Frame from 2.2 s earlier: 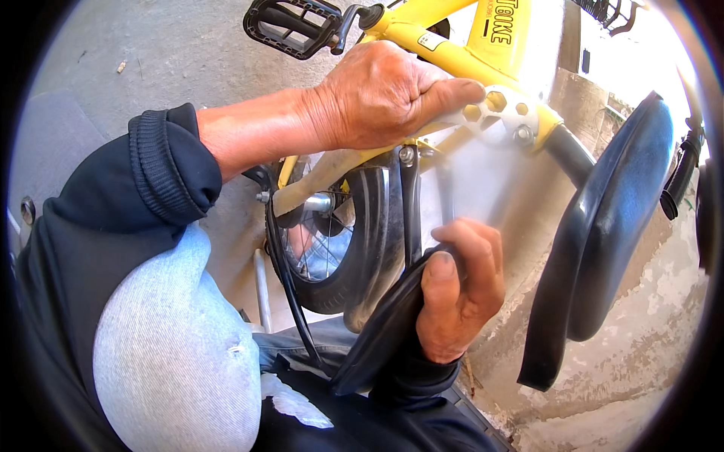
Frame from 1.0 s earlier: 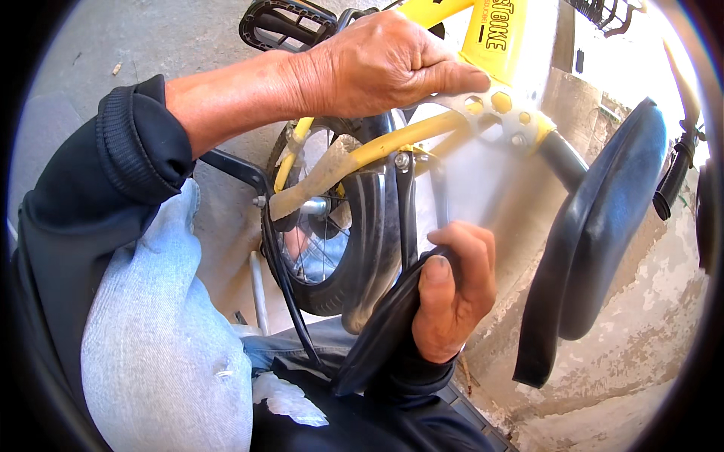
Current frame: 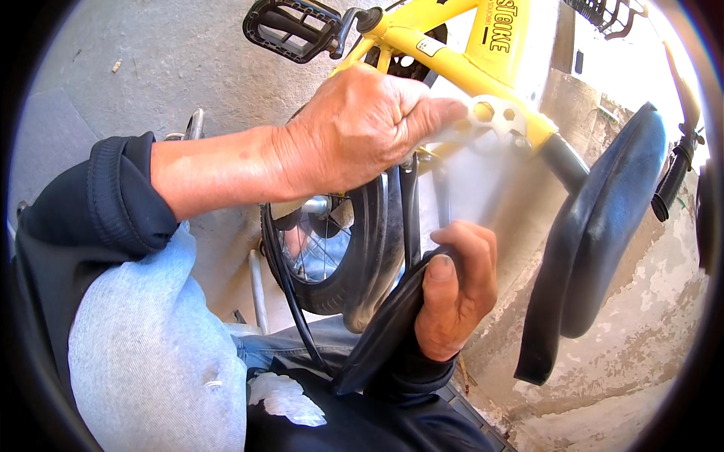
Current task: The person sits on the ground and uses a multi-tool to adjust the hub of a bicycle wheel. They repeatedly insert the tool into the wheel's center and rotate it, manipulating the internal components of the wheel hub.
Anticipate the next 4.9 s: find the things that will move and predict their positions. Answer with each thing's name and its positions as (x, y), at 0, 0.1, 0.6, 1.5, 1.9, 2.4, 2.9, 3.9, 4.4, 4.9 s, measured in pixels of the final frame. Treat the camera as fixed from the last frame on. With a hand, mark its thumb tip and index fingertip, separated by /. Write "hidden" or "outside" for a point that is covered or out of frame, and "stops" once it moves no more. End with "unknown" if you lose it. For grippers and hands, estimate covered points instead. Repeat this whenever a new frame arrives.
flat silver multi-hole wrench: (477, 118) (477, 122) (474, 136) (485, 135) (489, 131) (487, 125) (482, 113) (481, 93) (487, 97) (486, 98)
left hand: (459, 117)/(405, 136) (458, 126)/(403, 146) (458, 168)/(414, 152) (463, 197)/(424, 152) (436, 162)/(422, 141) (435, 145)/(422, 128) (440, 102)/(434, 84) (465, 105)/(421, 92) (471, 79)/(444, 91) (470, 81)/(438, 90)
right hand: (425, 258)/(442, 237) (425, 259)/(442, 238) (429, 258)/(446, 236) (432, 258)/(451, 234) (428, 260)/(451, 232) (430, 259)/(450, 231) (430, 261)/(446, 233) (448, 250)/(448, 228) (436, 252)/(453, 229) (436, 256)/(454, 232)

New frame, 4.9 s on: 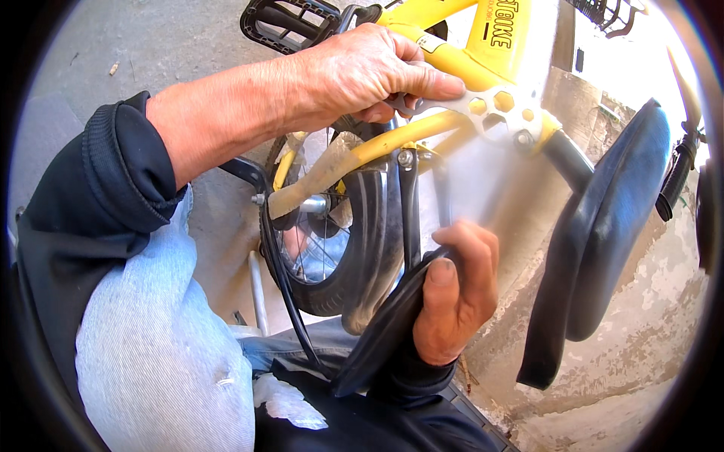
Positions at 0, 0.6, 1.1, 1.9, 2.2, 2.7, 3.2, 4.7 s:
flat silver multi-hole wrench: (475, 107) (479, 97) outside outside (397, 439) (301, 449) (346, 433) (412, 265)
yellow children's bicycle with training wheels: (421, 130) (421, 130) (415, 152) outside outside outside outside (492, 210)
left hand: (459, 91)/(429, 101) (472, 81)/(445, 83) outside unknown
right hand: (426, 261)/(444, 237) (425, 263)/(441, 238) (423, 244)/(433, 223) unknown

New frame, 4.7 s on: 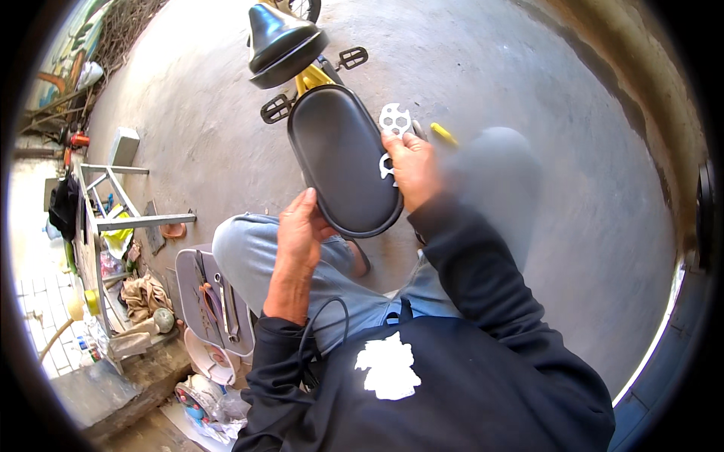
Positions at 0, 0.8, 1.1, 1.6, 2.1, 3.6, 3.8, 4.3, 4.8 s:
flat silver multi-hole wrench: (393, 130) (349, 152) (356, 155) (340, 199) (351, 199) (506, 109) (459, 134) (412, 148) (408, 142)
yellow children's bicycle with training wheels: (317, 93) (296, 98) (302, 99) (310, 75) (325, 63) (328, 75) (333, 77) (285, 98) (285, 101)
left hand: (310, 188)/(328, 189) (264, 194)/(280, 193) (261, 196)/(276, 193) (231, 128)/(244, 134) (243, 71)/(250, 79) (286, 173)/(284, 153) (386, 176)/(390, 158) (370, 149)/(368, 144) (370, 151)/(364, 146)
right hand: (388, 133)/(384, 150) (342, 158)/(338, 163) (353, 168)/(349, 172) (344, 216)/(349, 227) (354, 219)/(358, 225) (505, 111)/(497, 115) (459, 135)/(456, 142) (408, 149)/(405, 151) (401, 145)/(398, 147)

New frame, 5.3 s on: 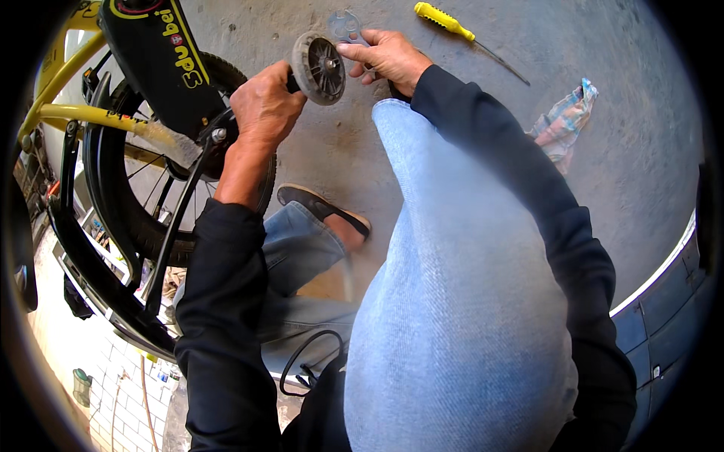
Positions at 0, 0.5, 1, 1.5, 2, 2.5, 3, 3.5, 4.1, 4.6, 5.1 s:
flat silver multi-hole wrench: (350, 34) (356, 38) (363, 48) (368, 17) (369, 30) (382, 64) (373, 82) (366, 90) (364, 85) (366, 90) (381, 58)
left hand: (302, 85)/(287, 83) (312, 81)/(300, 69) (317, 81)/(305, 70) (318, 80)/(309, 66) (329, 88)/(316, 77) (325, 103)/(320, 88) (323, 95)/(315, 79) (317, 95)/(309, 80) (320, 93)/(309, 78) stops
right hand: (340, 50)/(342, 50) (348, 61)/(349, 65) (355, 67)/(354, 73) (362, 51)/(357, 54) (371, 50)/(364, 60) (401, 83)/(392, 69) (389, 98)/(377, 84) (383, 90)/(379, 88) (370, 85)/(382, 97) (393, 97)/(375, 93) (416, 70)/(381, 53)

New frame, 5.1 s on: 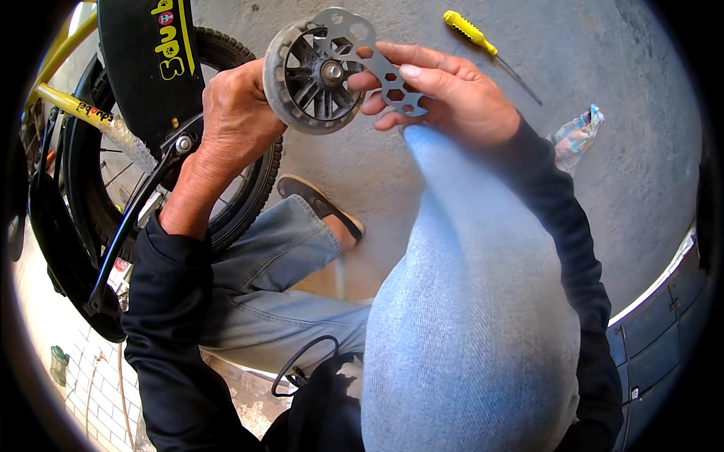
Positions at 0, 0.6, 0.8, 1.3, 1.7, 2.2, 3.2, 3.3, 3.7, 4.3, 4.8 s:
flat silver multi-hole wrench: (369, 59) (334, 77) (335, 75) (328, 70) (331, 68) (327, 74) (319, 75) (320, 74) (319, 75) (321, 81) (319, 83)
left hand: (304, 93)/(291, 83) (307, 89)/(293, 78) (307, 89)/(292, 80) (308, 90)/(292, 82) (308, 91)/(292, 82) (293, 96)/(282, 83) (284, 99)/(274, 82) stops
right hand: (408, 76)/(371, 54) (370, 91)/(350, 65) (363, 100)/(352, 68) (358, 84)/(349, 54) (357, 87)/(350, 58) (357, 102)/(364, 54) (359, 32)/(353, 34) (346, 16)/(345, 21) (351, 9)/(344, 19) (376, 34)/(357, 41) (380, 33)/(359, 42)

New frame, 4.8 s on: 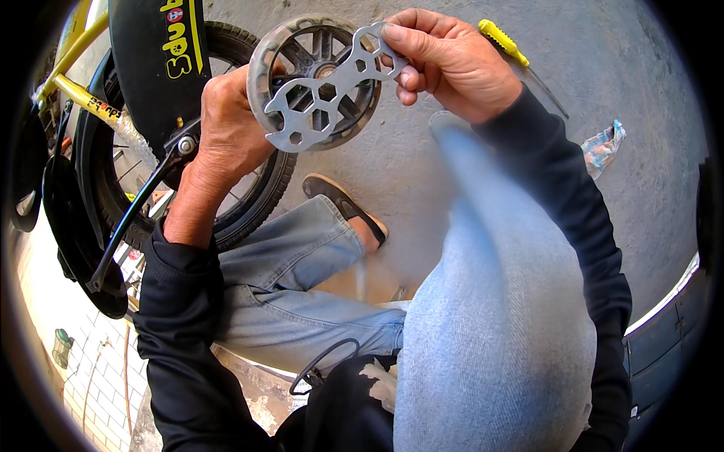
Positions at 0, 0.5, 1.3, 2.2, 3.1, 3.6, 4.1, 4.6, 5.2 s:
right hand: (402, 33)/(380, 42) (402, 37)/(387, 42) (430, 11)/(387, 33) (427, 21)/(391, 36) (408, 33)/(385, 30) (401, 30)/(384, 29) (414, 26)/(394, 29) (402, 16)/(388, 19) (403, 19)/(387, 20)

